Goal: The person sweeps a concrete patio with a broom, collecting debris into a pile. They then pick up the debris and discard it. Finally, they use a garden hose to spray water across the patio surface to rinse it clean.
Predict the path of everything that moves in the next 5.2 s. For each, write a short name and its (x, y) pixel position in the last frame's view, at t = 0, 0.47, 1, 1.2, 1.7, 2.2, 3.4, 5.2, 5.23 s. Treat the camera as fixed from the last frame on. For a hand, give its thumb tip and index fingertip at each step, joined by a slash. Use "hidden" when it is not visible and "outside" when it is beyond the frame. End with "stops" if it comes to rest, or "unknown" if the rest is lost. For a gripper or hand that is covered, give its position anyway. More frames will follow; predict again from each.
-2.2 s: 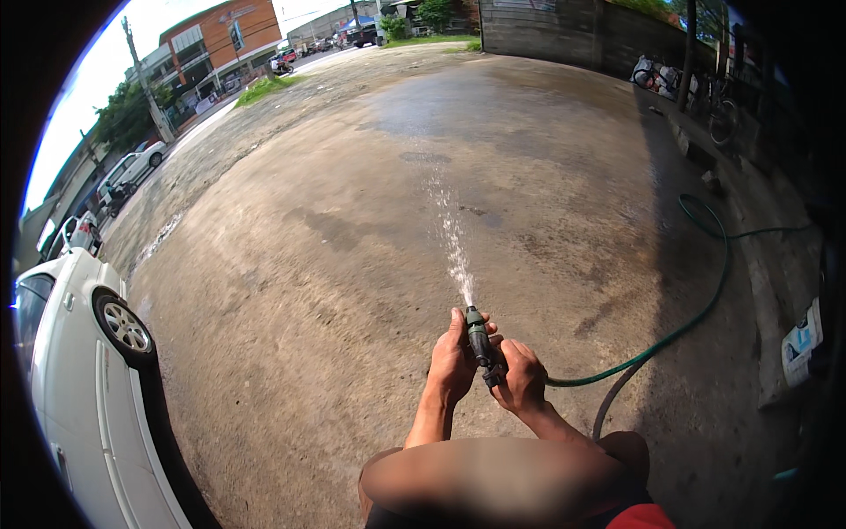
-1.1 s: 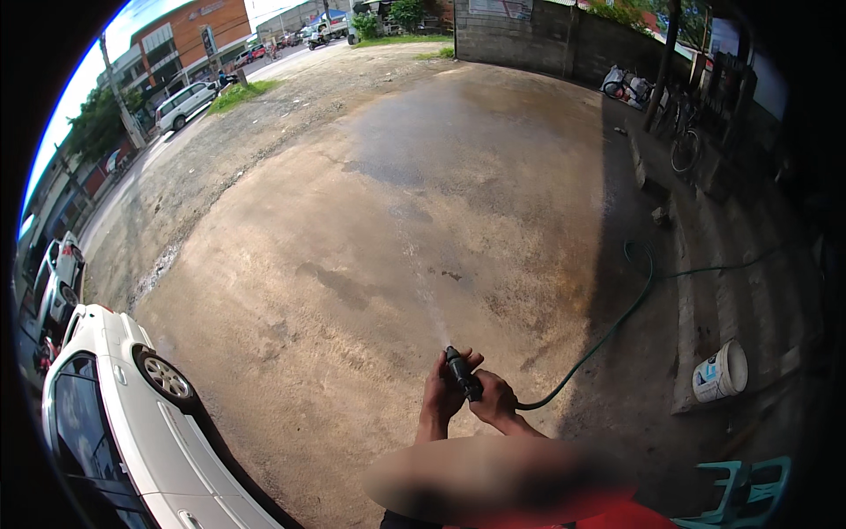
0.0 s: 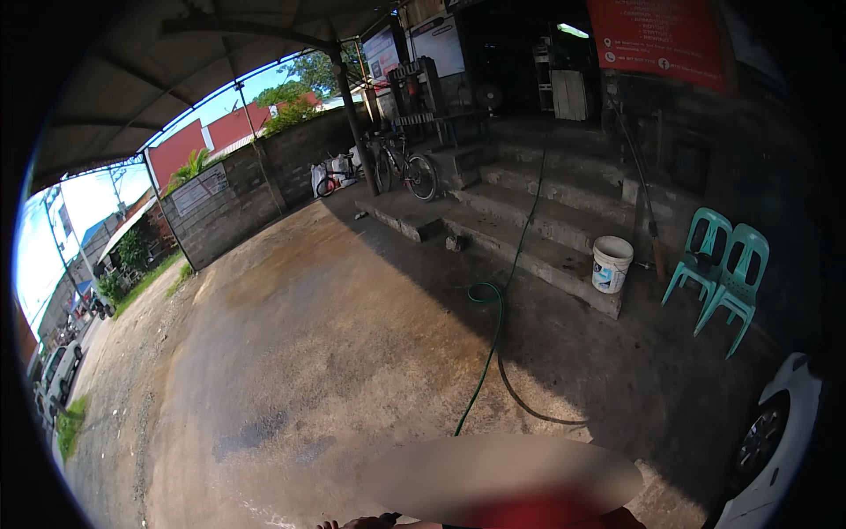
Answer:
green garden hose with spray nozzle: (473, 397) (282, 510) (242, 523) (235, 523) outside outside outside (670, 506) (680, 499)
left hand: (329, 500)/(338, 490) outside outside outside outside outside unknown
right hand: outside (297, 516)/(297, 512) (254, 523)/(250, 517) outside/(244, 522) outside outside outside (654, 514)/(654, 515) (664, 507)/(663, 508)

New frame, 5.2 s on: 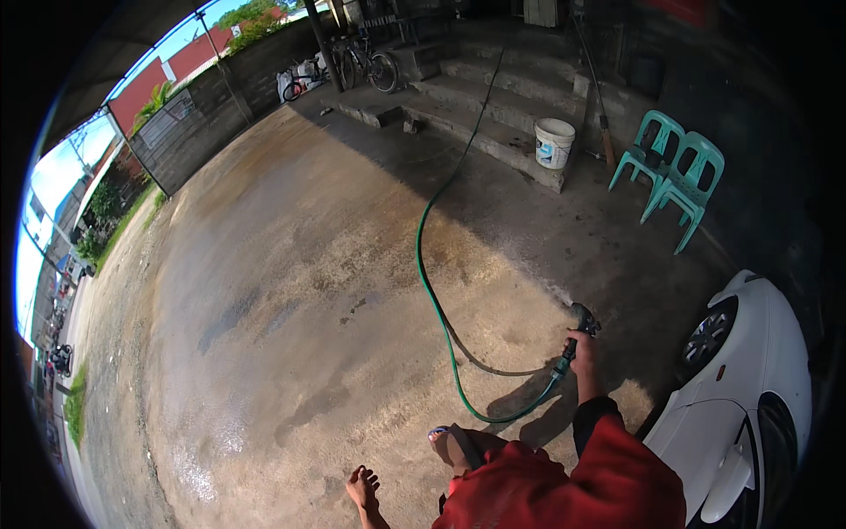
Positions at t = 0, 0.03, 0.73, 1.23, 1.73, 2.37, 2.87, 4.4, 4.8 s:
green garden hose with spray nozzle: (582, 327) (593, 322) (659, 240) (630, 215) (565, 203) (441, 188) (409, 129) (343, 57) (323, 53)
left hand: (356, 470)/(357, 467) (369, 470)/(370, 467) (564, 362)/(552, 342) (591, 333)/(582, 329) (541, 388)/(541, 393) (452, 377)/(447, 380) (422, 363)/(424, 364) (291, 202)/(294, 203) (290, 195)/(294, 200)
right hand: (565, 331)/(565, 334) (576, 327)/(575, 329) (649, 241)/(650, 245) (624, 228)/(627, 230) (567, 218)/(568, 218) (437, 209)/(439, 211) (401, 142)/(405, 144) (339, 65)/(340, 65) (320, 60)/(321, 60)

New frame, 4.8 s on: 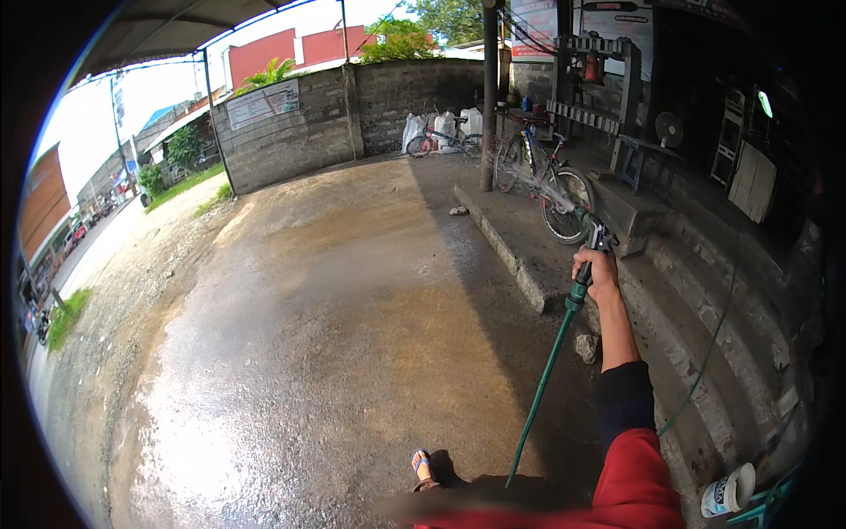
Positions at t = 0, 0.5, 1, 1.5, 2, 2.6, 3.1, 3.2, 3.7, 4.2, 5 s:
green garden hose with spray nozzle: (596, 235) (506, 165) (451, 136) (416, 121) (398, 116) (373, 127) (359, 143) (358, 144) (366, 147) (391, 151) (397, 165)
left hand: outside (342, 386)/(342, 384) (330, 351)/(333, 355) (328, 296)/(332, 300) (338, 232)/(338, 234) (340, 234)/(340, 236) (334, 212)/(334, 215) (334, 214)/(334, 217) (340, 232)/(340, 235) (344, 233)/(345, 237) (338, 238)/(338, 241)
right hand: (577, 254)/(579, 255) (501, 176)/(504, 178) (445, 147)/(447, 148) (411, 130)/(412, 130) (395, 123)/(395, 124) (371, 133)/(372, 133) (358, 148)/(359, 148) (357, 149)/(358, 149) (363, 154)/(364, 154) (388, 158)/(388, 158) (396, 171)/(397, 170)

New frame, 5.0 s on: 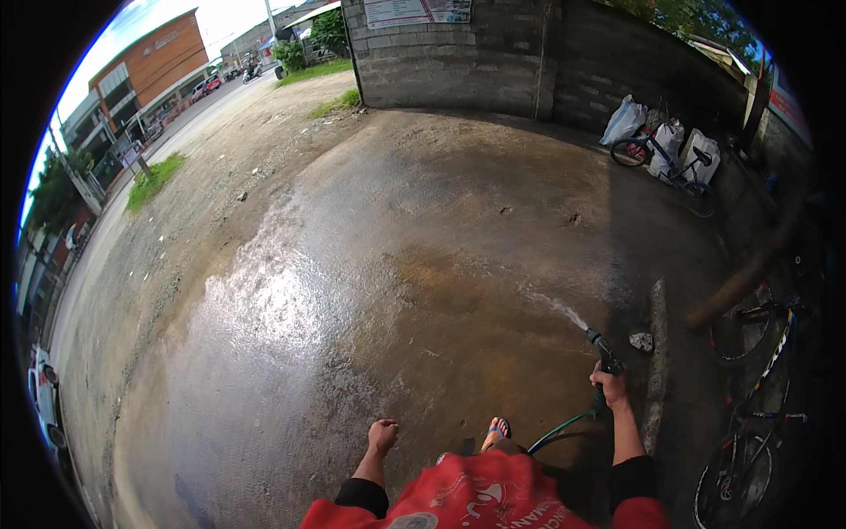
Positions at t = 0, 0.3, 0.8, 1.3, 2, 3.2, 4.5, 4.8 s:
green garden hose with spray nozzle: (605, 354) (527, 345) (499, 334) (593, 306) (684, 315) (673, 228) (671, 205) (676, 204)
left hand: (395, 427)/(396, 425) (380, 462)/(381, 460) (378, 484)/(378, 482) (391, 439)/(391, 437) (467, 330)/(465, 332) (527, 224)/(520, 232) (567, 179)/(566, 181) (569, 179)/(568, 181)
right hand: (594, 374)/(597, 374) (516, 373)/(520, 371) (490, 360)/(494, 361) (581, 324)/(583, 325) (676, 323)/(677, 326) (665, 230)/(666, 232) (666, 206)/(669, 208) (675, 207)/(678, 209)

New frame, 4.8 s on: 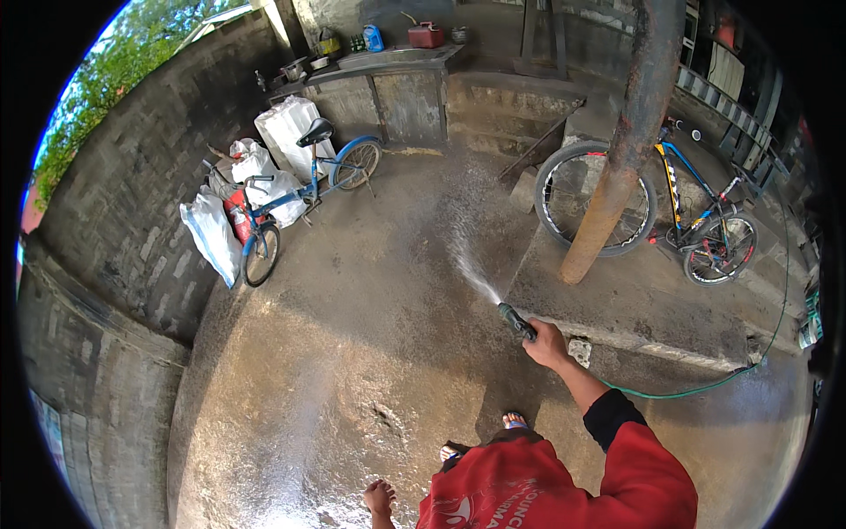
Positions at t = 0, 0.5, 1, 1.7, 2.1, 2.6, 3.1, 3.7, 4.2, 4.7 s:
green garden hose with spray nozzle: (520, 323) (541, 297) (552, 278) (537, 318) (540, 343) (586, 366) (597, 355) (614, 387) (616, 387) (642, 335)
left hand: (384, 484)/(383, 480) (423, 472)/(421, 469) (431, 486)/(428, 484) (450, 501)/(444, 499) (470, 526)/(465, 523) outside outside (602, 383)/(608, 380) (612, 377)/(611, 380) (561, 460)/(557, 460)
right hand: (532, 331)/(535, 325) (555, 303)/(556, 297) (561, 297)/(564, 293) (549, 335)/(550, 330) (541, 374)/(543, 369) (580, 396)/(582, 394) (590, 386)/(592, 384) (615, 403)/(610, 398) (617, 400)/(615, 395) (638, 361)/(639, 361)

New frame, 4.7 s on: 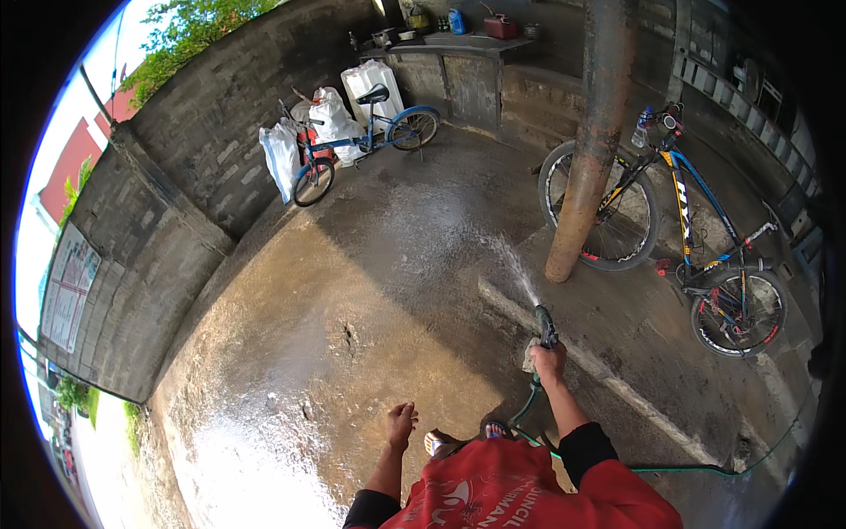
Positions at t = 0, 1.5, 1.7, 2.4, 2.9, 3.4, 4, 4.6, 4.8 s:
green garden hose with spray nozzle: (546, 328) (484, 293) (444, 312) (434, 313) (400, 366) (362, 401) (333, 470) (306, 504) (303, 512)
left hand: (412, 404)/(414, 407) (398, 479)/(400, 480) (392, 471)/(394, 471) (400, 493)/(403, 493) (415, 524)/(414, 524) outside outside outside outside
right hand: (530, 353)/(533, 354) (486, 313)/(490, 309) (447, 332)/(451, 329) (436, 335)/(440, 331) (411, 389)/(413, 386) (374, 425)/(378, 424) (347, 491)/(350, 491) (326, 520)/(327, 519) (324, 527)/(325, 526)

